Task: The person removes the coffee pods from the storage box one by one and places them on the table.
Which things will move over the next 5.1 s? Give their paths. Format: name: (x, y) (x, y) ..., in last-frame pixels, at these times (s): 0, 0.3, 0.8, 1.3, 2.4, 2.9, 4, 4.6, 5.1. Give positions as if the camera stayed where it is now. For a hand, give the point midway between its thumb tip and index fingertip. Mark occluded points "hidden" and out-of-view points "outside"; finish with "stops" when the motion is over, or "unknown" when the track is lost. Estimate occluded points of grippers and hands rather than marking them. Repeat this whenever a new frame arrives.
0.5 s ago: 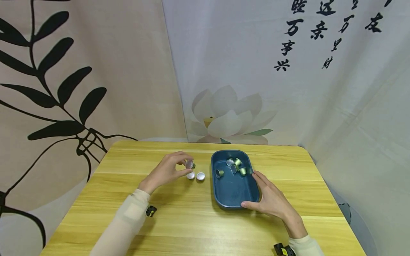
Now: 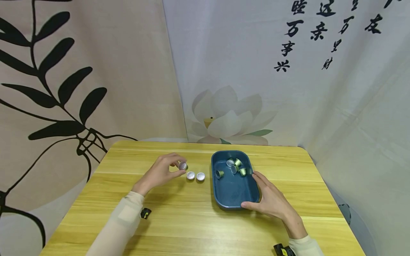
green coffee pod: (183, 166) (180, 168) (178, 171) (179, 172) stops
left hand: (183, 168) (179, 170) (177, 172) (178, 174) (180, 176) (181, 176) (181, 176) (183, 171) (189, 167)

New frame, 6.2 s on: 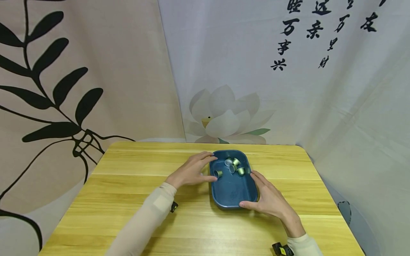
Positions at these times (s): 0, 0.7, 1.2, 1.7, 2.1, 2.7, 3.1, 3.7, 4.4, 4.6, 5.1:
green coffee pod: (218, 174) (218, 174) (218, 174) (219, 173) (220, 173) (221, 174) (220, 173) (222, 168) (225, 163) (225, 163) (220, 164)
left hand: (213, 168) (219, 172) (220, 173) (220, 175) (219, 174) (218, 176) (219, 176) (220, 169) (223, 163) (223, 161) (218, 162)

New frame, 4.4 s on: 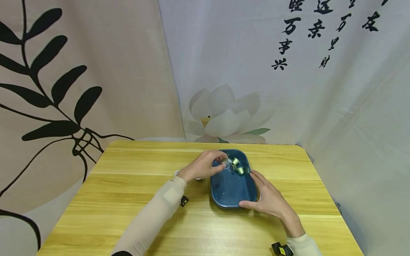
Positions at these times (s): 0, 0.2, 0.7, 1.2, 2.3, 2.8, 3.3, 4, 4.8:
green coffee pod: (225, 163) (225, 162) (220, 164) (205, 165) (181, 167) (171, 167) (167, 168) (165, 168) (167, 171)
left hand: (223, 163) (223, 161) (219, 162) (204, 164) (181, 168) (172, 168) (167, 169) (164, 169) (166, 173)

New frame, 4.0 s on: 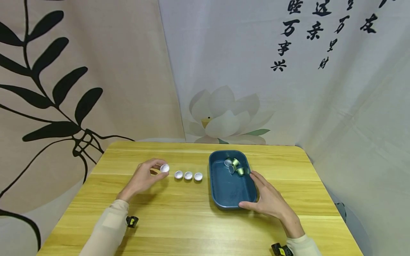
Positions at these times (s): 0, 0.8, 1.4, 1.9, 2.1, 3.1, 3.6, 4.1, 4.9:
left hand: (164, 170) (166, 173) (167, 175) (167, 176) (167, 176) (167, 174) (168, 168) (178, 163) (203, 161)

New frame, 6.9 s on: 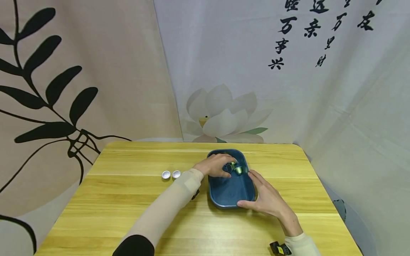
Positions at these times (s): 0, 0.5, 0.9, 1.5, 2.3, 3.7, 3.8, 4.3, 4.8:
green coffee pod: (231, 168) (231, 168) (229, 169) (228, 170) (226, 165) (213, 170) (211, 170) (203, 171) (196, 175)
left hand: (230, 169) (229, 170) (229, 174) (228, 174) (227, 169) (212, 172) (211, 173) (202, 172) (195, 177)

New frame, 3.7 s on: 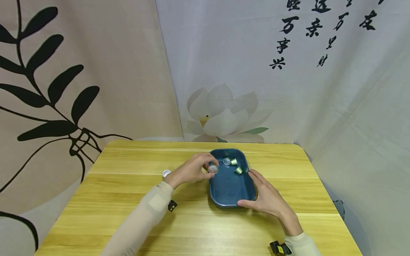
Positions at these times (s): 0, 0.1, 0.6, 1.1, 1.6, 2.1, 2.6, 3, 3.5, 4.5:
green coffee pod: (213, 169) (212, 169) (203, 170) (197, 174) (195, 180) (194, 183) (193, 185) stops
left hand: (213, 172) (212, 172) (203, 172) (196, 176) (194, 181) (193, 185) stops

